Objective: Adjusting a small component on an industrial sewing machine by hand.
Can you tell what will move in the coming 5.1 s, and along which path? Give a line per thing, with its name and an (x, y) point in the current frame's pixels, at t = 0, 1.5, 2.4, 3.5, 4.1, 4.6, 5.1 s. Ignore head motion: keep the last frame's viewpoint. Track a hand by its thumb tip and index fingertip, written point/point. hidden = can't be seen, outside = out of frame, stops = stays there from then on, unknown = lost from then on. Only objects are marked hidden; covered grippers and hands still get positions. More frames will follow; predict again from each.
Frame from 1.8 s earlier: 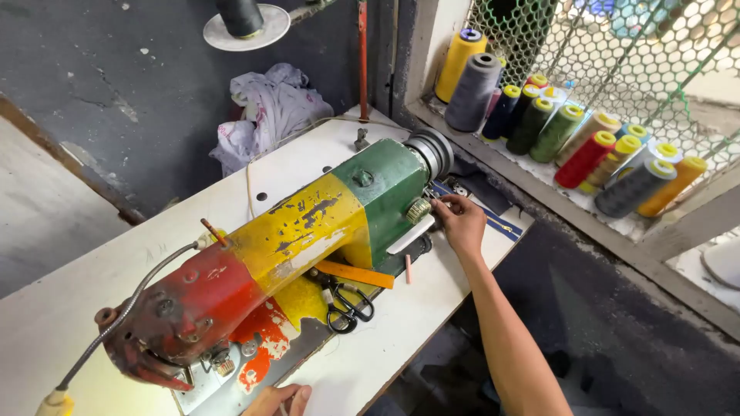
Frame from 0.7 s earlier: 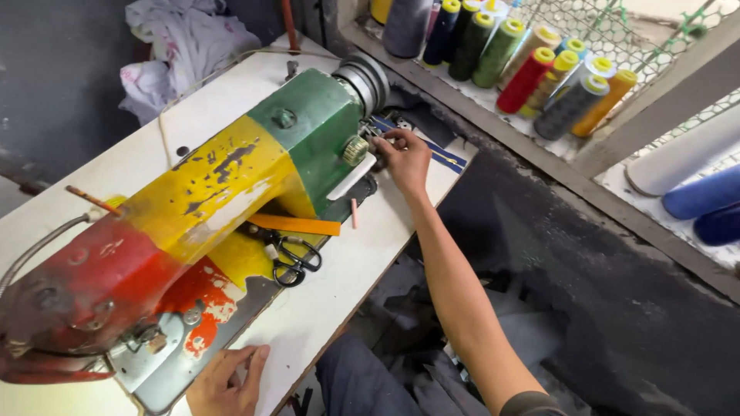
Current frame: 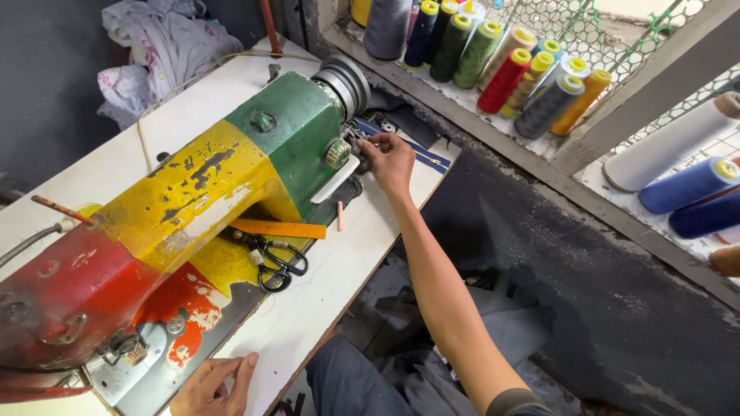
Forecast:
left hand: (255, 355)/(251, 364) (254, 353)/(244, 362) (252, 355)/(245, 362) (249, 356)/(245, 362) (255, 359)/(249, 368) (260, 361)/(252, 373) (252, 362)/(242, 387)

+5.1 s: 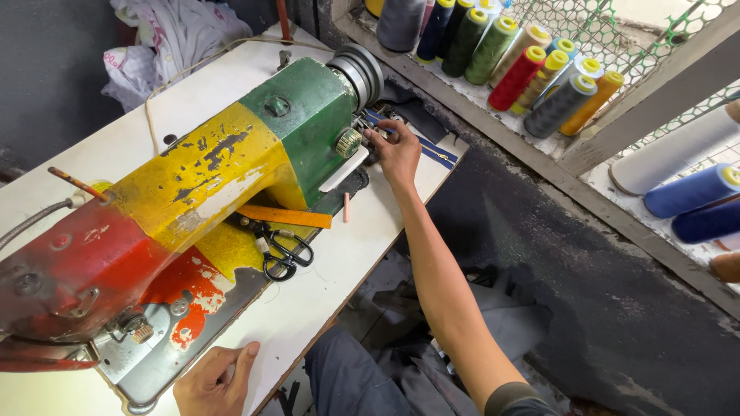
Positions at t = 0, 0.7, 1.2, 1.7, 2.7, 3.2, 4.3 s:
left hand: (255, 344)/(245, 369) (254, 342)/(245, 357) (259, 344)/(252, 348) (261, 344)/(254, 347) (261, 345)/(254, 348) (258, 347)/(253, 347) (272, 357)/(266, 360)

